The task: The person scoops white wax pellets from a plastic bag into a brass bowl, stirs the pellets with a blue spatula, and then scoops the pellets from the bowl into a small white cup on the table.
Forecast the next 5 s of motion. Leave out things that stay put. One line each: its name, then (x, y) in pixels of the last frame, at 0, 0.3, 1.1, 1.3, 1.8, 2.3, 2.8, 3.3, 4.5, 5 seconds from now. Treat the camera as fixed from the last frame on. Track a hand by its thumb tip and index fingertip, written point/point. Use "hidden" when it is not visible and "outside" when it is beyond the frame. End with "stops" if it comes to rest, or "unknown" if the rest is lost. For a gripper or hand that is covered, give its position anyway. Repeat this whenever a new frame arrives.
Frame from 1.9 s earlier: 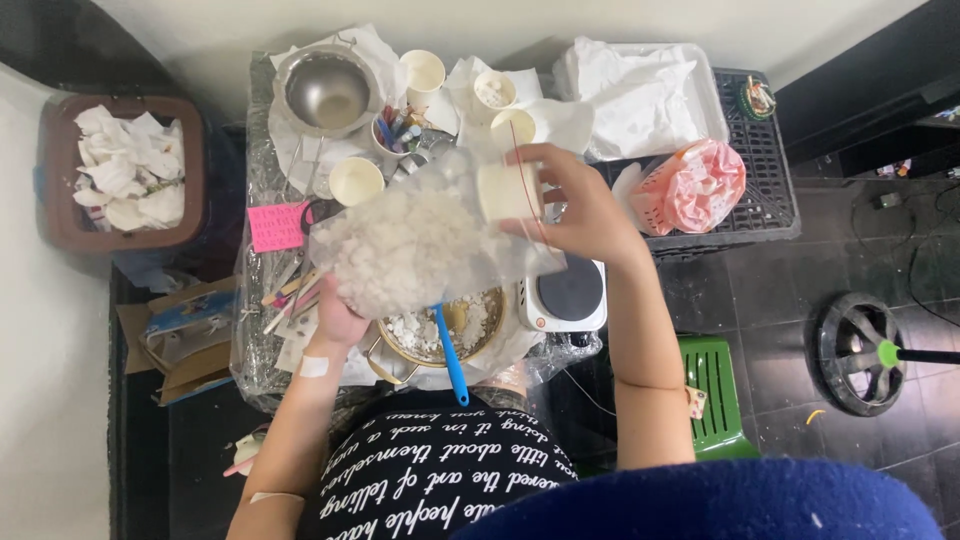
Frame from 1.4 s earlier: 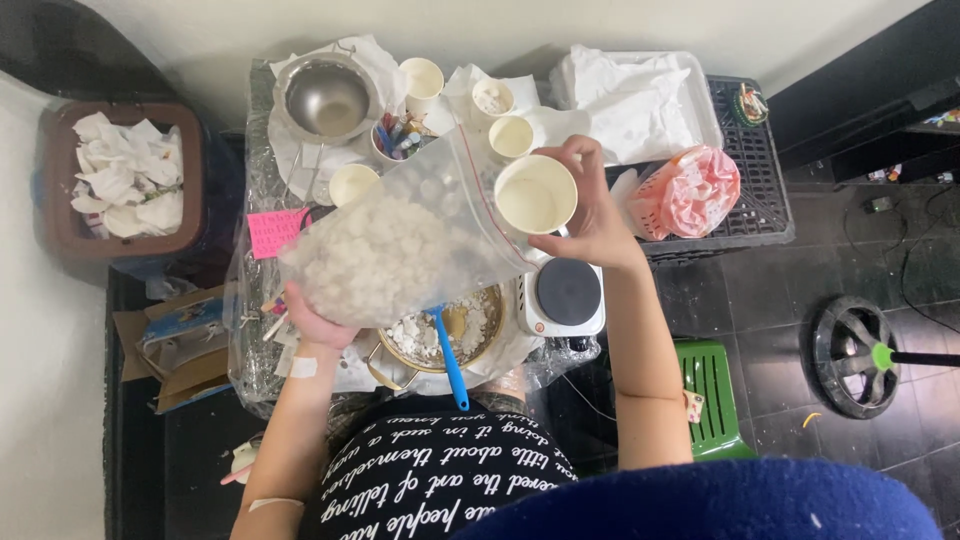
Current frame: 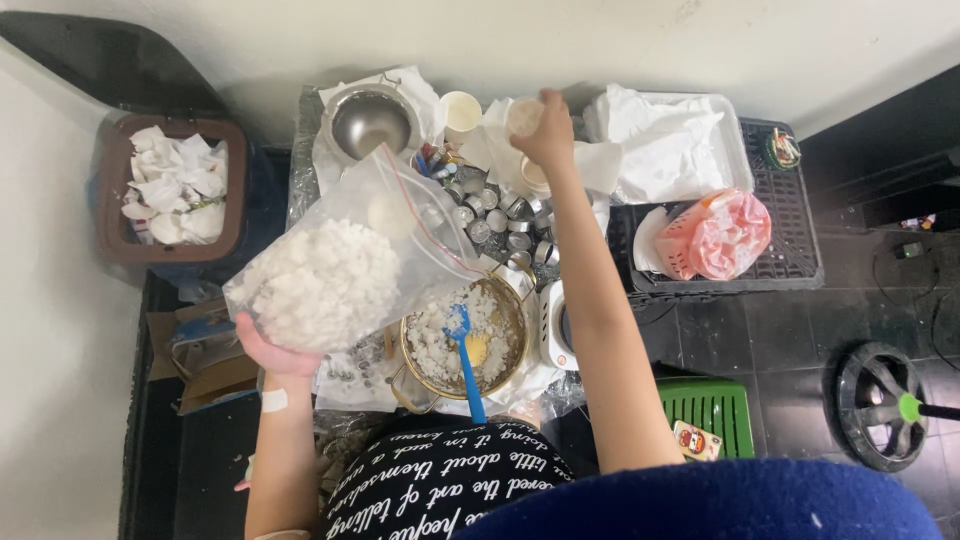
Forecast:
clear zip bag of white wax pellets: (348, 262) (362, 261) (436, 278) (439, 279) (442, 283) (445, 283) (435, 284) (414, 272) (354, 263) (390, 264)
white paper cup: (523, 120) (527, 165) (535, 246) (529, 267) (528, 266) (531, 260) (539, 254) (570, 227) (550, 157) (552, 157)
left hand: (237, 316)/(284, 260) (254, 303)/(298, 243) (333, 293)/(385, 255) (334, 292)/(390, 256) (331, 304)/(395, 264) (335, 299)/(398, 258) (325, 299)/(385, 263) (297, 294)/(356, 249) (231, 312)/(290, 249) (274, 303)/(322, 250)
right hand: (514, 140)/(540, 98) (526, 191)/(541, 121) (522, 287)/(527, 209) (535, 291)/(524, 225) (522, 299)/(524, 230) (542, 277)/(542, 221) (543, 276)/(550, 221) (597, 261)/(602, 183) (532, 176)/(544, 167) (485, 277)/(484, 222)

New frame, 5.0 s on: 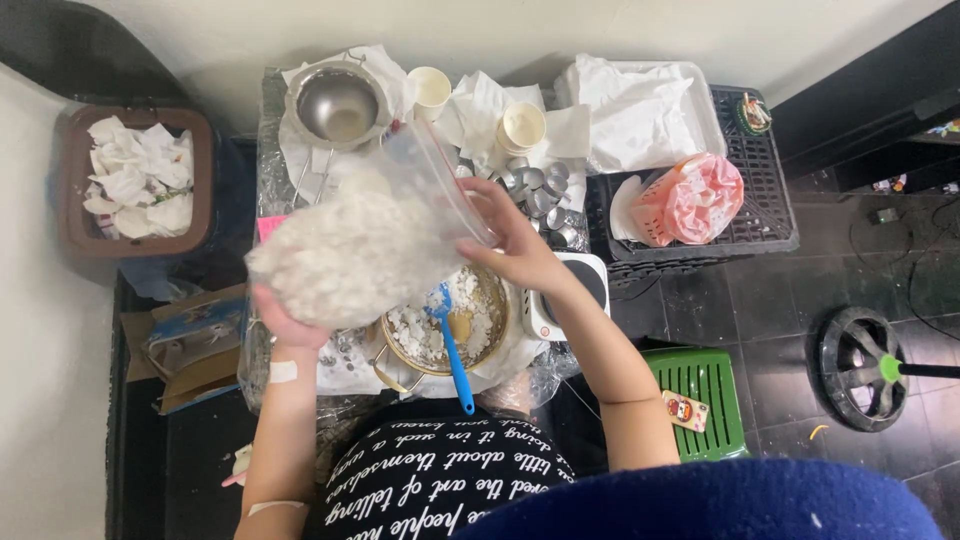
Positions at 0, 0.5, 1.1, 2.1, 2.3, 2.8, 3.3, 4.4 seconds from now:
clear zip bag of white wax pellets: (365, 240) (431, 158) (494, 29) (603, 88) (610, 89) (595, 114) stops
blue spatula: (453, 349) (453, 349) (453, 349) (453, 349) (453, 349) (453, 349) (453, 349) (504, 382)
left hand: (245, 287)/(293, 230) (344, 224)/(379, 212) (324, 252)/(341, 230) (340, 243)/(357, 228) (341, 245)/(357, 233) (352, 243)/(358, 229) (409, 255)/(410, 237) (404, 346)/(384, 310)
right hand: (461, 246)/(457, 191) (509, 121)/(502, 89) outside (650, 51)/(656, 35) (664, 76)/(686, 59) (591, 100)/(632, 61) (529, 270)/(514, 238) (535, 344)/(520, 348)

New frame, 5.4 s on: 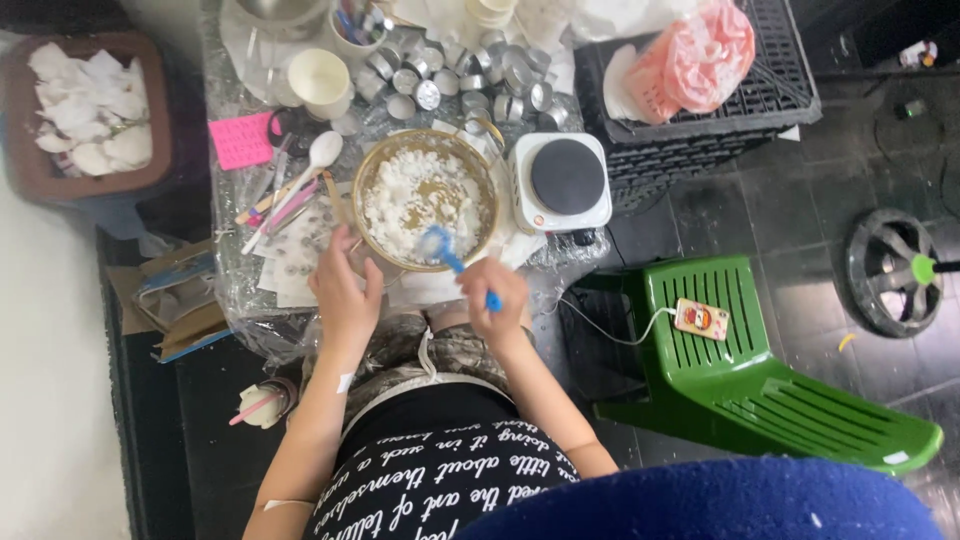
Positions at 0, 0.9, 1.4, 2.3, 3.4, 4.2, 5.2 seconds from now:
blue spatula: (458, 266) (437, 248) (476, 236) (442, 252) (433, 235) (449, 233) (464, 218)
left hand: (370, 261)/(340, 227) (400, 273)/(392, 259) (449, 277)/(445, 262) (438, 258)/(441, 239) (420, 243)/(419, 226) (436, 228)/(438, 216) (527, 339)/(537, 309)
right hand: (470, 269)/(465, 277) (462, 254)/(457, 267) (505, 227)/(491, 244) (462, 248)/(456, 257) (427, 245)/(435, 223) (492, 247)/(482, 206) (535, 295)/(527, 286)

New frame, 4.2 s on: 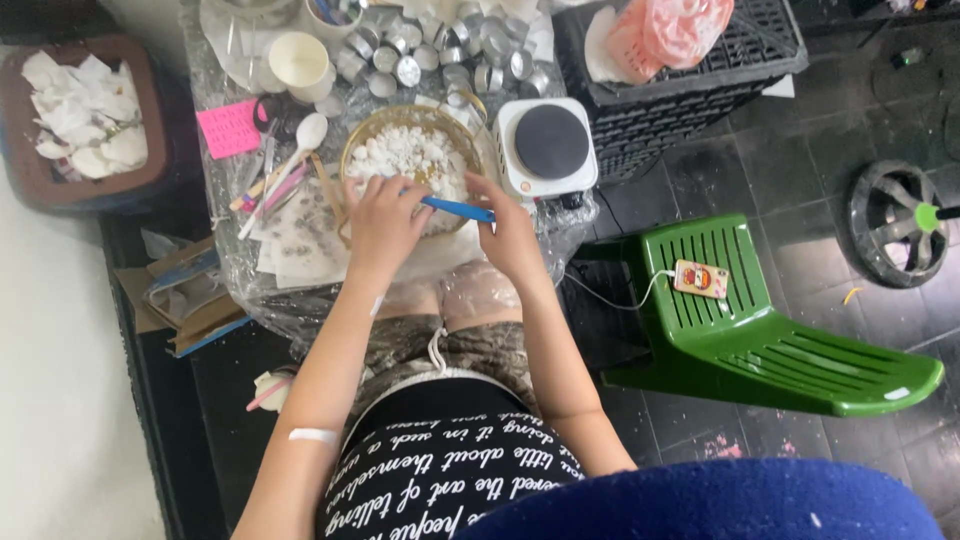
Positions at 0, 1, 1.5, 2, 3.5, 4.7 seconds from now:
blue spatula: (438, 204) (452, 189) (452, 189) (452, 189) (507, 199) (445, 184)
left hand: (426, 201)/(427, 188) (526, 309)/(535, 280) (502, 284)/(501, 264) (416, 237)/(411, 212) (350, 238)/(335, 190) (367, 243)/(342, 191)
right hand: (482, 216)/(469, 175) (534, 269)/(525, 261) (531, 282)/(526, 274) (517, 230)/(527, 195) (524, 185)/(519, 189) (460, 185)/(461, 179)

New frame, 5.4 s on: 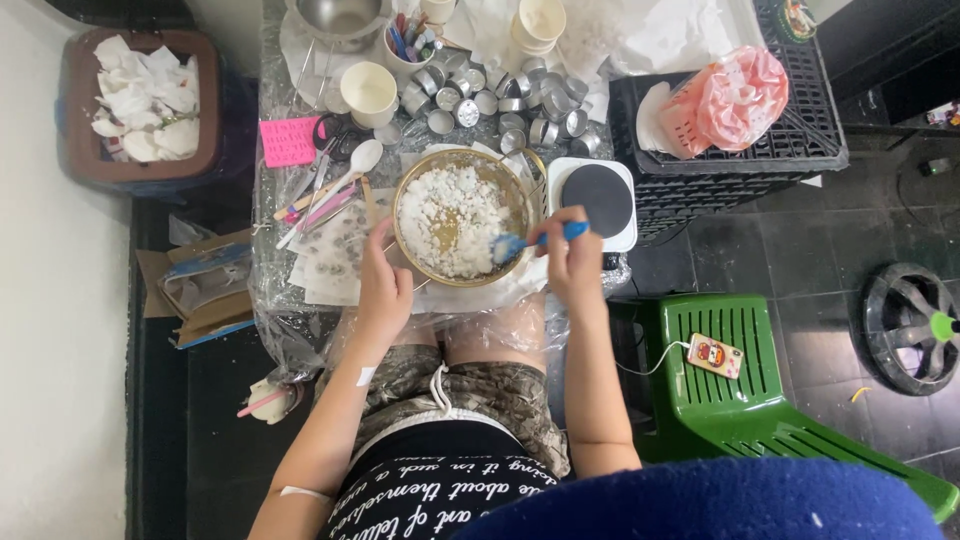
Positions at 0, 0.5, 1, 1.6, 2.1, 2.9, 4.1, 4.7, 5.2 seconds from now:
blue spatula: (537, 239) (538, 210) (472, 255) (464, 254) (462, 254) (500, 227) (494, 154) (509, 134) (495, 119)
brass bowl with handles: (461, 214) (463, 218) (467, 216) (467, 216) (467, 216) (467, 216) (461, 198) stops
left hand: (396, 270)/(386, 221) (397, 269)/(390, 220) (469, 280)/(479, 256) (468, 273)/(468, 257) (466, 271)/(467, 254) (482, 278)/(474, 232) (415, 250)/(399, 195) (413, 257)/(394, 193) (404, 243)/(408, 195)
right hand: (555, 220)/(549, 227) (549, 214)/(546, 210) (489, 294)/(495, 250) (533, 222)/(540, 212) (522, 237)/(525, 230) (494, 252)/(493, 239) (501, 142)/(502, 136) (515, 117)/(522, 111) (492, 105)/(492, 95)

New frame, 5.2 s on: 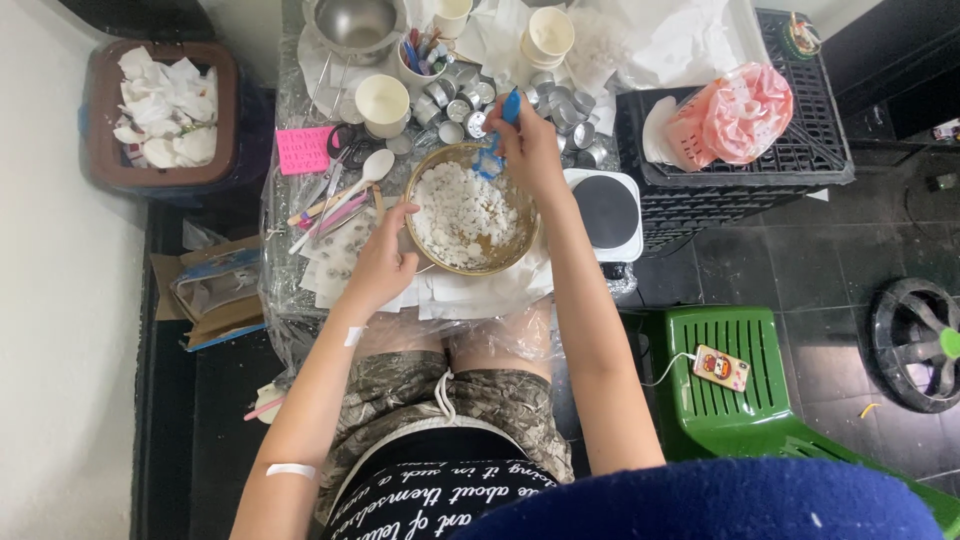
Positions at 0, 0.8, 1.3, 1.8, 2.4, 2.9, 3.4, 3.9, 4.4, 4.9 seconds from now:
blue spatula: (498, 135) (455, 189) (484, 209) (495, 260) (493, 249) (532, 262) (538, 272) (481, 267) (530, 265) (553, 235)
brass bowl with handles: (471, 208) (480, 215) (474, 222) (465, 223) stops
left hand: (408, 254)/(413, 207) (401, 237)/(401, 184) (401, 250)/(399, 199) (391, 256)/(381, 205) (403, 274)/(400, 227) (437, 242)/(424, 207) (436, 271)/(422, 259) (411, 256)/(426, 217) (421, 220)/(421, 187) (426, 218)/(422, 183)
right hand: (495, 121)/(495, 112) (459, 179)/(456, 184) (507, 211)/(498, 215) (517, 270)/(510, 270) (513, 262)/(511, 263) (563, 263)/(554, 272) (566, 269)/(556, 279) (499, 274)/(489, 275) (558, 242)/(547, 261) (583, 216)/(567, 231)

